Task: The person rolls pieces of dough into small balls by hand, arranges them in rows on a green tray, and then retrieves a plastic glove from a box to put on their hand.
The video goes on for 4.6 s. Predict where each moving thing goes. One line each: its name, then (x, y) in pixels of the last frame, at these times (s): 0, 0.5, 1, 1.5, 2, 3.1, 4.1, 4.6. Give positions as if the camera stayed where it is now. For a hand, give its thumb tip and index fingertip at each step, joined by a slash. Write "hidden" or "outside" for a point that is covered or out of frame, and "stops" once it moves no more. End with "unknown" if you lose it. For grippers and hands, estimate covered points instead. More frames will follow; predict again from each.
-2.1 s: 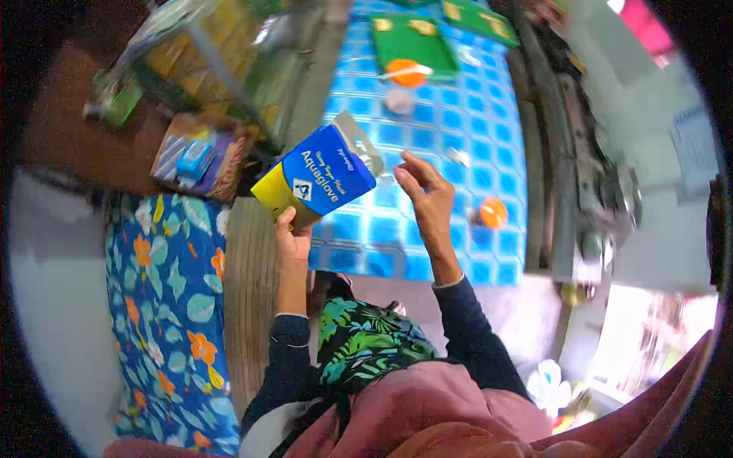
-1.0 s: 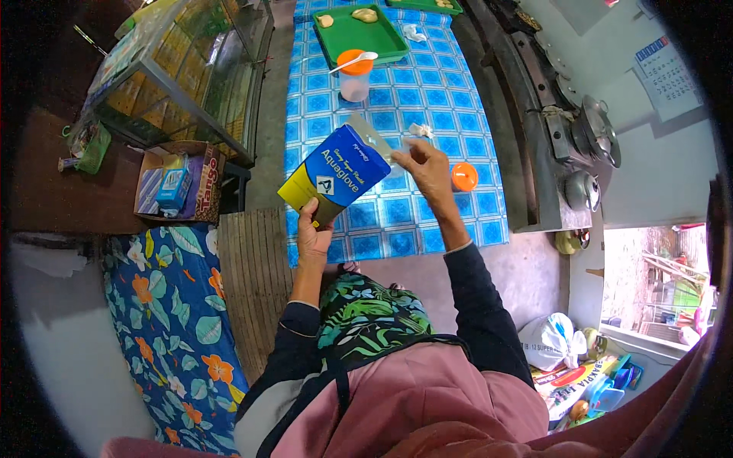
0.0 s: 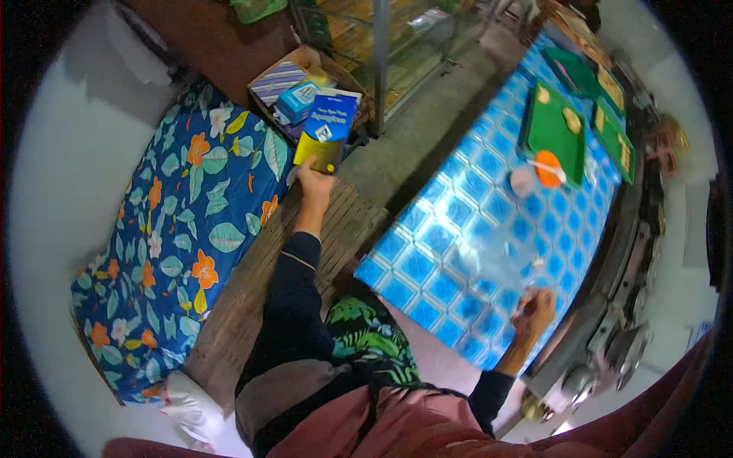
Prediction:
blue and yellow glove box: (325, 131) (314, 99) stops
clear plastic glove: (495, 261) (473, 258) (558, 357) (589, 383) (600, 365) (636, 257) (631, 161) (636, 128)
left hand: (312, 155)/(317, 148) (387, 159)/(384, 135) (527, 351)/(530, 346) (599, 364)/(587, 369) (617, 350)/(606, 353) (639, 246)/(637, 247) (630, 157)/(629, 158) (642, 125)/(640, 122)
right hand: (545, 290)/(540, 290) (518, 268)/(514, 271) (587, 375)/(583, 374) (609, 393)/(608, 388) (608, 361)/(606, 360) (641, 253)/(641, 253) (637, 160)/(638, 161) (635, 131)/(634, 129)

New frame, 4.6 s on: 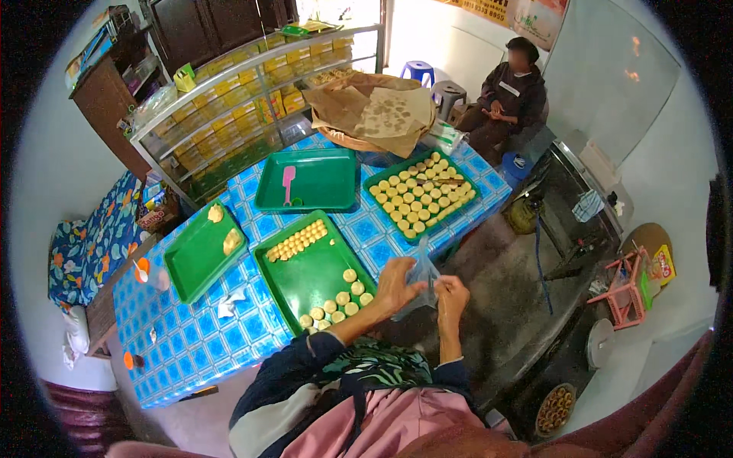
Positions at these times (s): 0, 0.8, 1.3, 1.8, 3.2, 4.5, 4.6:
clear plastic glove: (419, 278) (403, 235) (409, 221) (408, 220) (403, 163) (433, 247) (424, 248)
left hand: (418, 272)/(413, 266) (399, 249)/(403, 248) (386, 234)/(393, 218) (389, 212)/(408, 200) (406, 165)/(400, 156) (448, 238)/(466, 217) (456, 237)/(467, 220)
right hand: (436, 283)/(438, 279) (431, 278)/(430, 273) (416, 260)/(414, 257) (398, 258)/(397, 255) (407, 200)/(408, 196) (457, 235)/(435, 224) (460, 241)/(437, 228)

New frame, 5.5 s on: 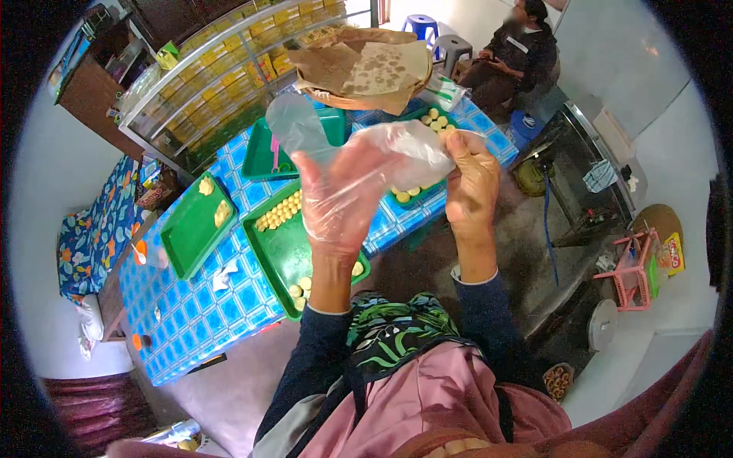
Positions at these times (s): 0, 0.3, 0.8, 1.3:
clear plastic glove: (357, 169) (352, 156) (358, 157) (372, 157)
left hand: (284, 156)/(364, 123) (283, 154)/(357, 99) (318, 140)/(354, 103) (379, 129)/(381, 118)
right hand: (459, 131)/(443, 133) (437, 189)/(449, 174) (364, 215)/(370, 215) (366, 207)/(365, 197)

